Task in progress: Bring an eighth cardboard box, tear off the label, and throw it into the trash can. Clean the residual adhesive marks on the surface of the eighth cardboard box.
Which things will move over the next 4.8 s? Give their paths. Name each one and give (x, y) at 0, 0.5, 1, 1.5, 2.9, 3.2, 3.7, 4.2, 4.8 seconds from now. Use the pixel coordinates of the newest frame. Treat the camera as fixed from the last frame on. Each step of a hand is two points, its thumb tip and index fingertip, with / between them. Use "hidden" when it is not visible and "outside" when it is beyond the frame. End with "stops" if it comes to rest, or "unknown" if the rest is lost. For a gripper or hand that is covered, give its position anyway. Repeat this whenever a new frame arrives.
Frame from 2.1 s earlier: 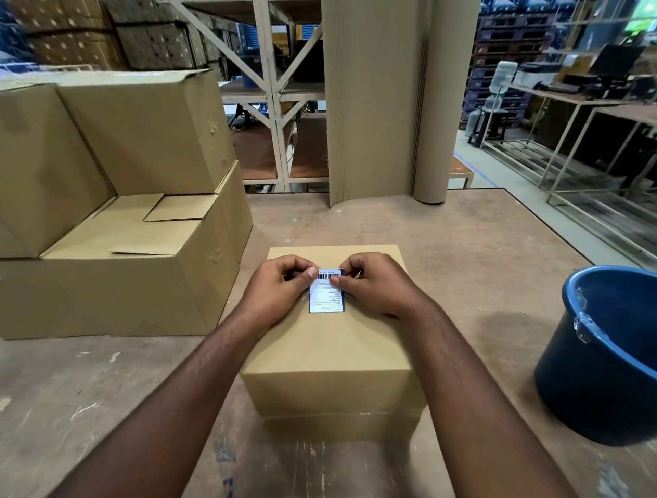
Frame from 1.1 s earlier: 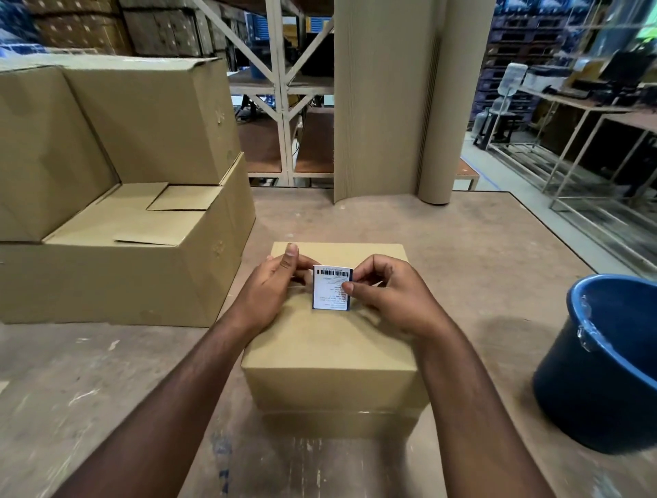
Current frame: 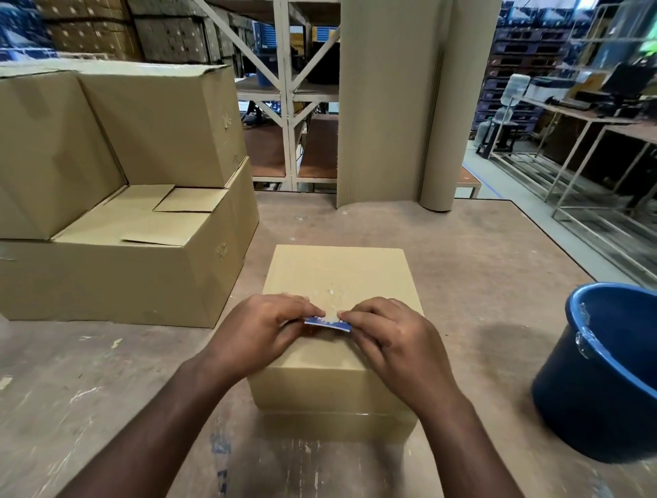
barcode label with blue back: (328, 323) (390, 278) outside hidden hidden hidden hidden hidden hidden
left hand: (310, 323)/(324, 310) (376, 297)/(382, 282) (623, 322)/(595, 295) (581, 353)/(588, 333) (277, 300)/(289, 280) (279, 299)/(288, 279) (282, 303)/(294, 283) stops
right hand: (354, 324)/(343, 313) (401, 318)/(409, 271) outside (611, 351)/(601, 334) (337, 313)/(330, 291) (334, 301)/(333, 283) (314, 320)/(331, 307) (310, 320)/(300, 296) (312, 313)/(317, 298)

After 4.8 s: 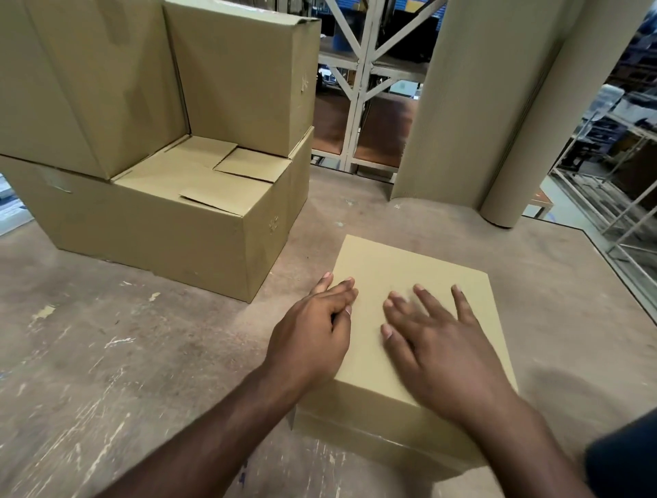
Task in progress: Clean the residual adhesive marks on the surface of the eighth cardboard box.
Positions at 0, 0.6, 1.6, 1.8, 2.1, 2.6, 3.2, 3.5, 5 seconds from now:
right hand: (385, 333)/(382, 310) (389, 303)/(387, 279) (395, 301)/(387, 303) (395, 304)/(386, 307) (406, 303)/(397, 307) (398, 308)/(383, 309) (419, 347)/(415, 339) (409, 333)/(395, 328) (415, 338)/(412, 338)

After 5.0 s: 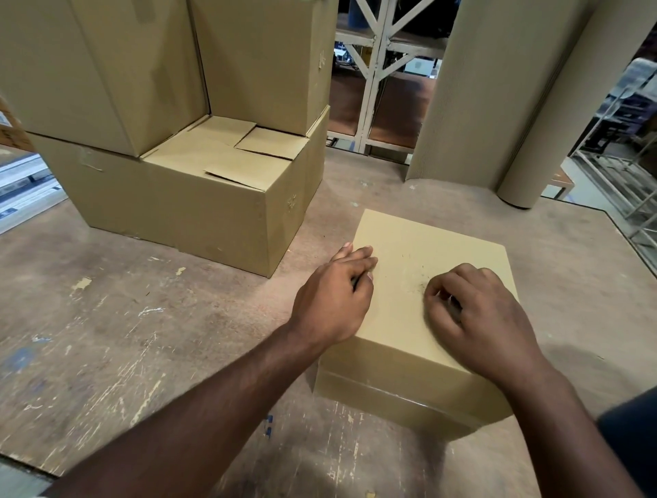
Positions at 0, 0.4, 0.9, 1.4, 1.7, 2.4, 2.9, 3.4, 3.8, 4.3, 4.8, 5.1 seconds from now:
left hand: (365, 272)/(375, 256) (365, 272)/(375, 257) (365, 273)/(376, 257) (365, 272)/(376, 255) (363, 273)/(374, 256) (356, 267)/(360, 240) (345, 261)/(351, 243) (331, 261)/(348, 253) (348, 298)/(350, 265) (347, 301)/(355, 266) (352, 300)/(354, 264) (352, 299)/(357, 263)
right hand: (433, 302)/(430, 302) (433, 298)/(427, 299) (445, 304)/(441, 309) (429, 305)/(435, 272) (378, 308)/(368, 272) (449, 275)/(465, 248) (378, 297)/(361, 261) (351, 293)/(367, 242) (386, 269)/(382, 233) (385, 299)/(375, 257) (401, 326)/(394, 280) (450, 298)/(466, 269)

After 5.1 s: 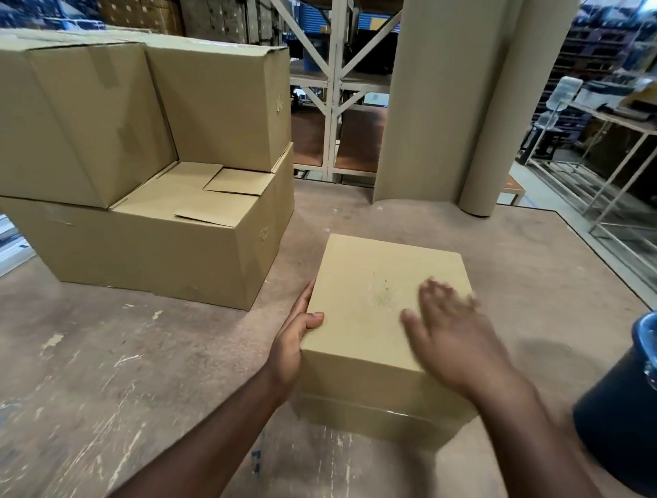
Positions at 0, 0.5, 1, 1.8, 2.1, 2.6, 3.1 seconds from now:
small cardboard box: (389, 339) (389, 339) (390, 340) (380, 332) (374, 219) (192, 100) (171, 142)
left hand: (322, 319)/(325, 285) (322, 320)/(325, 287) (332, 393)/(324, 370) (335, 386)/(317, 338) (308, 290)/(287, 251) (103, 89)/(80, 73) (94, 127)/outside
right hand: (409, 306)/(423, 278) (399, 346)/(390, 306) (485, 399)/(452, 371) (403, 409)/(421, 373) (405, 308)/(429, 276) (246, 188)/(285, 111) (219, 205)/(244, 142)

